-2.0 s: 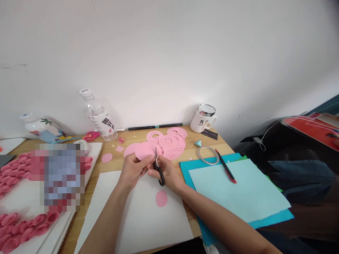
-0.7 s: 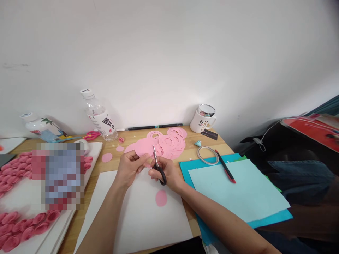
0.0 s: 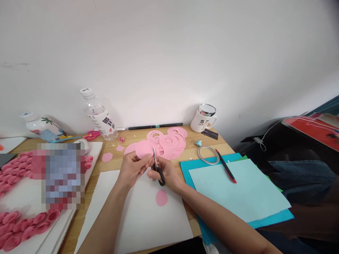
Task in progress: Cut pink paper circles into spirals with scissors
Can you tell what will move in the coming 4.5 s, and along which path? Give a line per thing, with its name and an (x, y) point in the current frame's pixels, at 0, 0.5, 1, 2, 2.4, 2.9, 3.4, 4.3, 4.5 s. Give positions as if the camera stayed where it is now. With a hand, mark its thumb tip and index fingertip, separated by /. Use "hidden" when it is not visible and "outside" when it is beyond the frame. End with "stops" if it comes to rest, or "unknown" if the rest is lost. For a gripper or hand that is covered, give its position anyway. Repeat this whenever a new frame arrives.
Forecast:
left hand: (152, 155)/(147, 164) (154, 157)/(148, 163) (152, 156)/(144, 162) (148, 151)/(145, 158) (153, 156)/(150, 163) (153, 156)/(150, 163) (152, 155)/(148, 163) (150, 153)/(145, 160) (148, 151)/(144, 158)

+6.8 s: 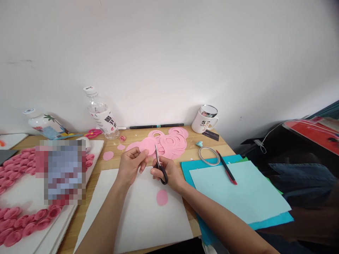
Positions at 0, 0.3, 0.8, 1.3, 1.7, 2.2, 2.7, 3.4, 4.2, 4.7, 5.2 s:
left hand: (150, 151)/(144, 158) (146, 148)/(141, 158) (152, 151)/(148, 160) (154, 155)/(151, 163) (153, 154)/(149, 163) (152, 153)/(146, 162) (151, 151)/(144, 159) (154, 155)/(149, 161) (153, 154)/(148, 162) (153, 153)/(144, 161) (150, 151)/(147, 157)
right hand: (149, 171)/(154, 167) (148, 172)/(154, 169) (147, 177)/(153, 169) (149, 174)/(154, 166) (151, 175)/(154, 167) (150, 172)/(154, 167) (149, 171)/(154, 168) (148, 179)/(152, 165) stops

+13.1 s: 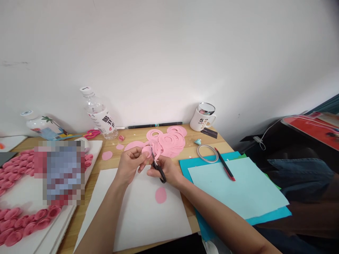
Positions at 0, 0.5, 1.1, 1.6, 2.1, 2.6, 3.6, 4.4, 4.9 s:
black-handled scissors: (156, 165) (156, 165) (156, 166) (165, 153) (168, 152) (170, 151) (175, 147) (167, 150) (165, 152)
pink paper circle cut into a spiral: (151, 150) (152, 150) (153, 152) (155, 151) (158, 150) stops
small pink paper disc: hidden hidden hidden (149, 152) (151, 157) (146, 157) (166, 192) stops
left hand: (149, 152)/(146, 157) (147, 150)/(145, 154) (148, 151)/(144, 156) (151, 153)/(148, 157) (154, 158)/(148, 164) (149, 160)/(145, 166) (144, 152)/(143, 148) (143, 155)/(140, 145) (136, 158)/(140, 158)
right hand: (147, 176)/(151, 166) (146, 176)/(152, 168) (145, 172)/(152, 170) (155, 155)/(158, 155) (158, 152)/(161, 155) (160, 149)/(164, 152) (167, 146)/(171, 141) (160, 151)/(163, 145) (156, 155)/(159, 149)

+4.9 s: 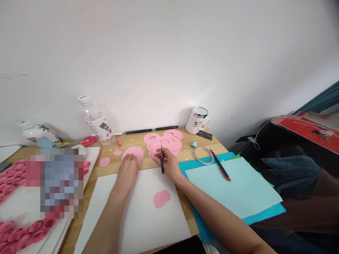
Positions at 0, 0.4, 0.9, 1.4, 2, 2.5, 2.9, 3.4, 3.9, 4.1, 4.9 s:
black-handled scissors: (162, 156) (163, 155) (162, 156) (159, 158) (158, 161) (161, 157) (163, 156) (164, 155) (161, 159) (154, 166) (156, 166)
large pink paper circle: (134, 154) (134, 154) (134, 155) (132, 154) (132, 154) (135, 150) (150, 147) (151, 150) (138, 143) (131, 142) (140, 146)
left hand: (134, 163)/(139, 163) (133, 165)/(138, 165) (132, 162)/(135, 158) (133, 163)/(135, 164) (130, 163)/(135, 162) (130, 156)/(133, 156) (141, 153)/(137, 151) (151, 158)/(150, 163) (142, 152)/(141, 154) (137, 150)/(137, 152) (146, 155)/(142, 165)
right hand: (153, 159)/(156, 153) (155, 157)/(157, 152) (154, 159)/(155, 153) (151, 161)/(153, 156) (149, 164)/(151, 158) (151, 159)/(153, 155) (153, 157)/(154, 152) (154, 158)/(158, 153) (150, 163)/(153, 156) (144, 175)/(145, 165) (145, 175)/(148, 168)

